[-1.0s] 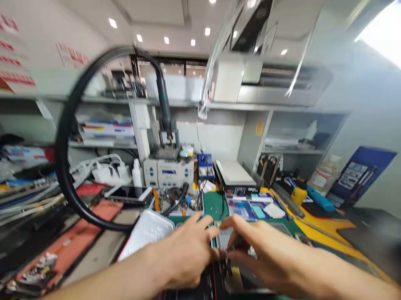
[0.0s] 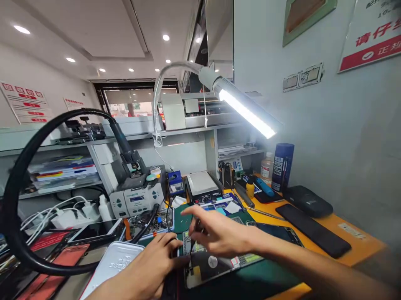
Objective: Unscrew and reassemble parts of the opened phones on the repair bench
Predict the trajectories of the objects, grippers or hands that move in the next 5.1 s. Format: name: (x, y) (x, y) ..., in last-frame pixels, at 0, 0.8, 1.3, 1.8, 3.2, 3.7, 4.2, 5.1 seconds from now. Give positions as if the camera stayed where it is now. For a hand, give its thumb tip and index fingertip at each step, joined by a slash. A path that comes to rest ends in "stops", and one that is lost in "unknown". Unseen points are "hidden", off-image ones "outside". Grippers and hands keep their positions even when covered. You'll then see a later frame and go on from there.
precision screwdriver with green band: hidden hidden hidden (193, 203) (166, 216) (166, 218) (171, 216) (169, 216)
right hand: (196, 239)/(183, 218) (221, 214)/(221, 209) (204, 222)/(207, 218) (191, 200)/(190, 199) (167, 228)/(163, 201) (164, 232)/(162, 201) (170, 227)/(167, 198) (172, 227)/(163, 201)

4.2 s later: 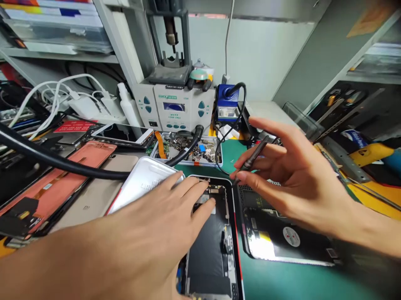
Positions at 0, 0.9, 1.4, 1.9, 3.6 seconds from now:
precision screwdriver with green band: (252, 158) (249, 157) (244, 160) (239, 162) hidden
left hand: (208, 295)/(213, 207) (183, 231)/(208, 203) (180, 226)/(209, 205) (190, 239)/(217, 199) (188, 239)/(219, 198)
right hand: (245, 177)/(250, 119) (249, 178)/(242, 124) (246, 182)/(234, 134) (239, 179)/(241, 168) unknown

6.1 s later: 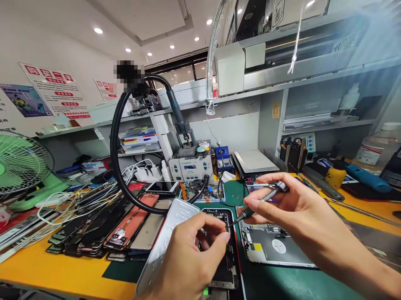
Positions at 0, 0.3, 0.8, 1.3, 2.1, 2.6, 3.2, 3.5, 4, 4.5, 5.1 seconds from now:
precision screwdriver with green band: (258, 204) (256, 203) (260, 207) (263, 208) (262, 207) (262, 208) (263, 208) (262, 208) (262, 208) (262, 208) (269, 195)
left hand: (229, 232)/(227, 233) (222, 231)/(225, 239) (221, 237)/(224, 243) (221, 234)/(223, 242) (222, 234)/(224, 243) (223, 234)/(225, 244) (224, 236)/(226, 242) (221, 235)/(227, 242) (224, 235)/(226, 243) (225, 235)/(227, 240) (228, 250)/(239, 252)
right hand: (251, 200)/(257, 184) (247, 196)/(253, 183) (257, 199)/(256, 182) (259, 199)/(259, 181) (259, 202)/(260, 184) (260, 202)/(261, 184) (260, 205)/(264, 185) (260, 204)/(263, 185) (259, 203)/(263, 184) (259, 205)/(264, 186) (263, 197)/(264, 179)

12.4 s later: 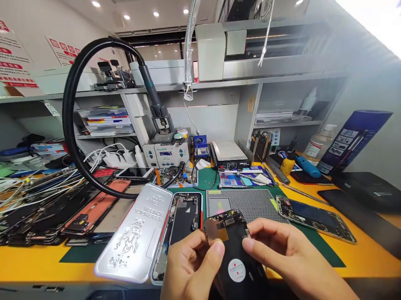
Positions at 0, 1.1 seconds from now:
phone screen assembly with round sticker: (233, 258) (228, 273)
left hand: (230, 240)/(227, 257) (218, 232)/(218, 263)
right hand: (239, 247)/(243, 246) (232, 253)/(243, 258)

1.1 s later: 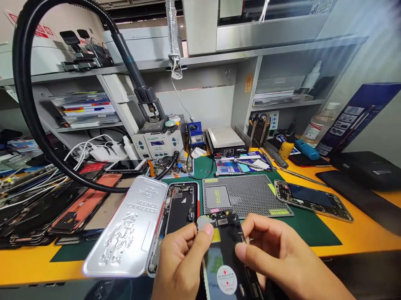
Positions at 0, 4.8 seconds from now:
right hand: (230, 245)/(242, 247) (228, 234)/(228, 202)

